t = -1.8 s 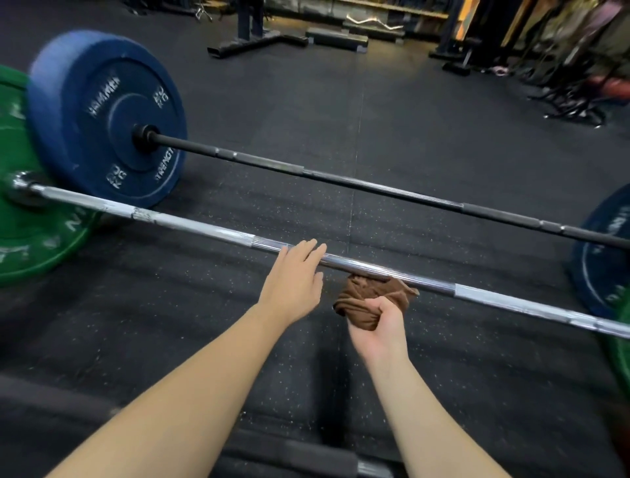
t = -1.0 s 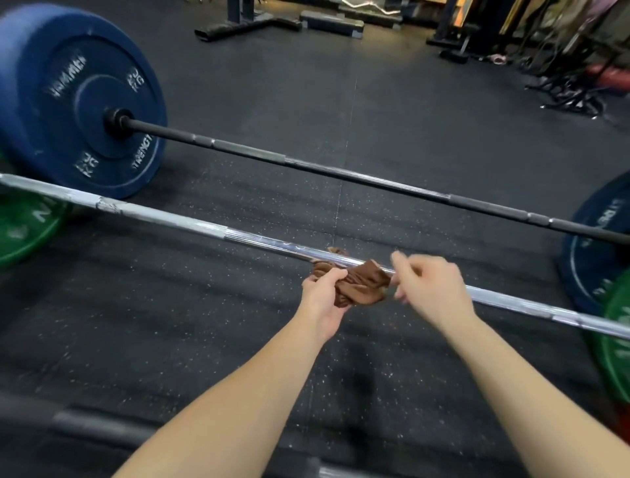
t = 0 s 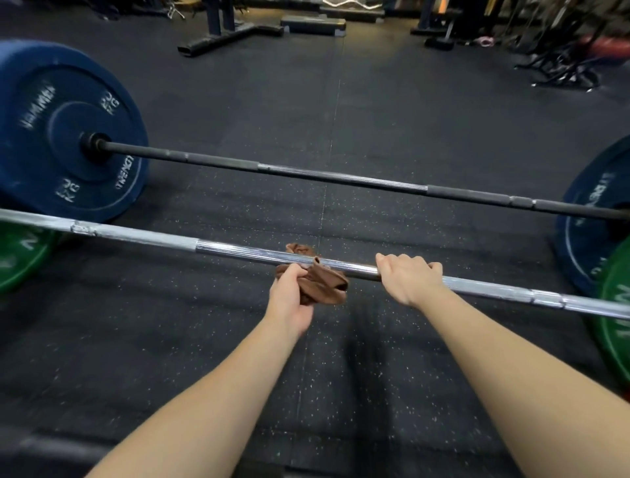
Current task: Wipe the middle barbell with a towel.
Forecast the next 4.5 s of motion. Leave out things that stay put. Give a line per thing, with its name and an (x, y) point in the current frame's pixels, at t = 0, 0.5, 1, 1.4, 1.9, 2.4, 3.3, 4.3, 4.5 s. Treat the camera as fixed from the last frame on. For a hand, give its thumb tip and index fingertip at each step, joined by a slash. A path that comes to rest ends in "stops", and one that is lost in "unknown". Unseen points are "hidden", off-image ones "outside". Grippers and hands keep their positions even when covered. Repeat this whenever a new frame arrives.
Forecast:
brown towel: (315, 279) (282, 274) (321, 285) (285, 277) (240, 270) (191, 269) (195, 261) (90, 245) (117, 250)
left hand: (307, 273)/(308, 268) (275, 270)/(273, 265) (312, 284)/(309, 268) (278, 277)/(278, 268) (232, 272)/(230, 258) (184, 267)/(180, 258) (190, 260)/(184, 243) (78, 245)/(79, 234) (103, 250)/(104, 236)
right hand: (396, 258)/(392, 273) (396, 260)/(391, 276) (404, 270)/(393, 281) (406, 275)/(393, 280) (385, 266)/(381, 269) (274, 247)/(271, 239) (251, 236)/(266, 254) (174, 229)/(203, 252) (176, 230)/(207, 248)

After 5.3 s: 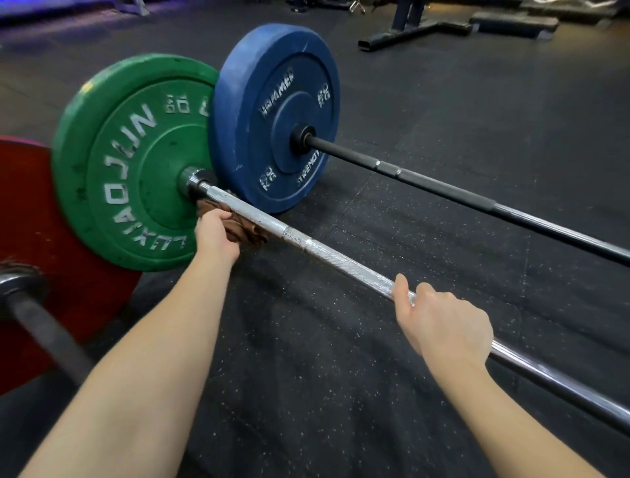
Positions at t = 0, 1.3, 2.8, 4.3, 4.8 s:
brown towel: (234, 225) (270, 237) (236, 228) hidden hidden
left hand: (227, 221)/(223, 210) (262, 231)/(265, 219) (234, 227)/(236, 213) unknown

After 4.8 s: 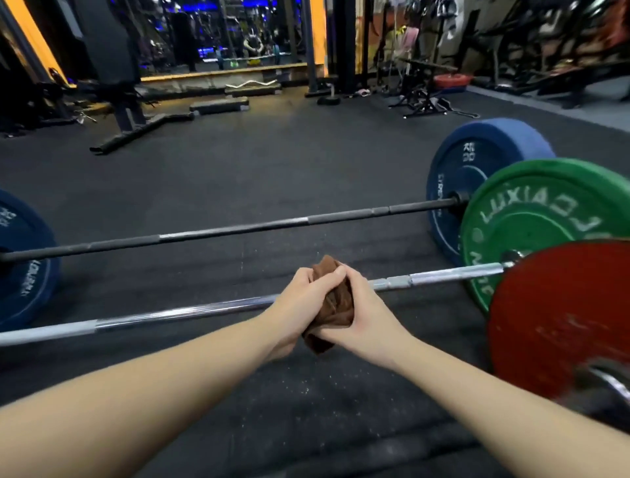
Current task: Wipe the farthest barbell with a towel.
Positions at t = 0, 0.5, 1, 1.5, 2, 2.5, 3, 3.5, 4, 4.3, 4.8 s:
brown towel: (331, 304) (397, 293) (474, 283) (473, 281) (469, 277) (472, 270) (476, 272) (442, 275) (433, 277) (463, 271) (449, 272)
left hand: (345, 268)/(337, 277) (332, 272)/(317, 285) (325, 273)/(298, 303) (321, 271)/(300, 299) (317, 272)/(301, 296) stops
right hand: (313, 330)/(320, 267) (392, 302)/(401, 283) (466, 284)/(502, 284) (461, 278)/(482, 283) (466, 275)/(503, 274) (476, 272)/(501, 259) (481, 273)/(500, 261) (444, 278)/(467, 260) (431, 282)/(452, 262) (456, 277)/(476, 261) (443, 279)/(464, 261)

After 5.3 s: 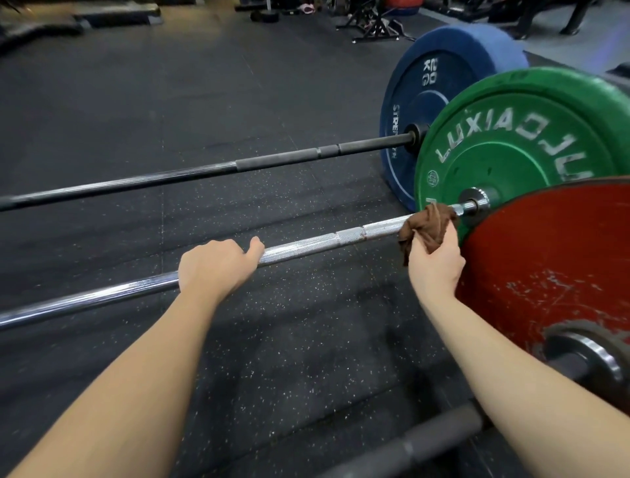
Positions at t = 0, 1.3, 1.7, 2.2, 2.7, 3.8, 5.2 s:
brown towel: (427, 229) (358, 252) (391, 237) (341, 248) (295, 267) (252, 270) (144, 300)
left hand: (250, 239)/(228, 274) (251, 241)/(229, 273) (251, 241)/(229, 273) (236, 260)/(231, 261) (205, 287)/(221, 256) (183, 294)/(210, 262) (152, 369)/(141, 276)
right hand: (423, 236)/(440, 216) (346, 263)/(370, 240) (374, 245)/(404, 234) (335, 247)/(361, 234) (277, 263)/(321, 245) (232, 272)/(268, 262) (125, 297)/(152, 292)

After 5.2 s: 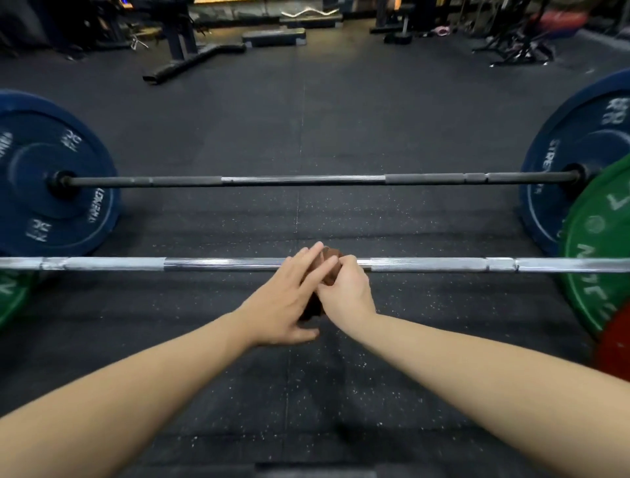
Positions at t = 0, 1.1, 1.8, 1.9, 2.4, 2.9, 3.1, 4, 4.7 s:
brown towel: (324, 276) (358, 281) (300, 270) (299, 277) (212, 273) (211, 267) (178, 279) (136, 255) (131, 254)
left hand: (321, 331)/(331, 256) (342, 297)/(349, 272) (292, 283)/(296, 259) (289, 283)/(298, 259) (208, 269)/(205, 259) (228, 277)/(202, 248) (177, 273)/(150, 262) (145, 249)/(101, 250) (129, 246)/(78, 255)
right hand: (313, 270)/(329, 271) (363, 271)/(374, 265) (370, 269)/(379, 270) (370, 269)/(379, 270) (369, 270)/(376, 269) (268, 268)/(278, 266) (271, 271)/(281, 271) stops

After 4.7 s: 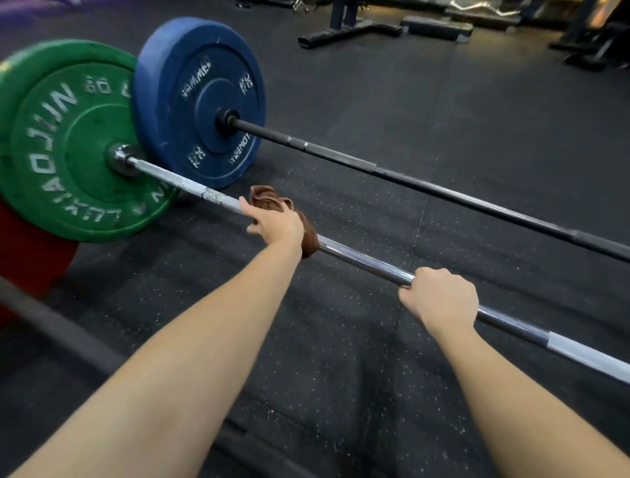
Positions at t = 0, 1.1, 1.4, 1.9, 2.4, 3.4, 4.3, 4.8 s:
brown towel: (283, 216) (276, 231) (254, 211) (202, 192) (213, 188) (161, 160) (145, 162) (134, 159)
left hand: (286, 207)/(242, 199) (284, 211)/(279, 226) (254, 192)/(234, 210) (204, 174)/(168, 188) (243, 172)/(200, 190) (158, 150)/(146, 169) (142, 154)/(131, 169) (128, 148)/(112, 164)
right hand: (412, 286)/(424, 296) (305, 248)/(321, 227) (322, 248)/(333, 250) stops

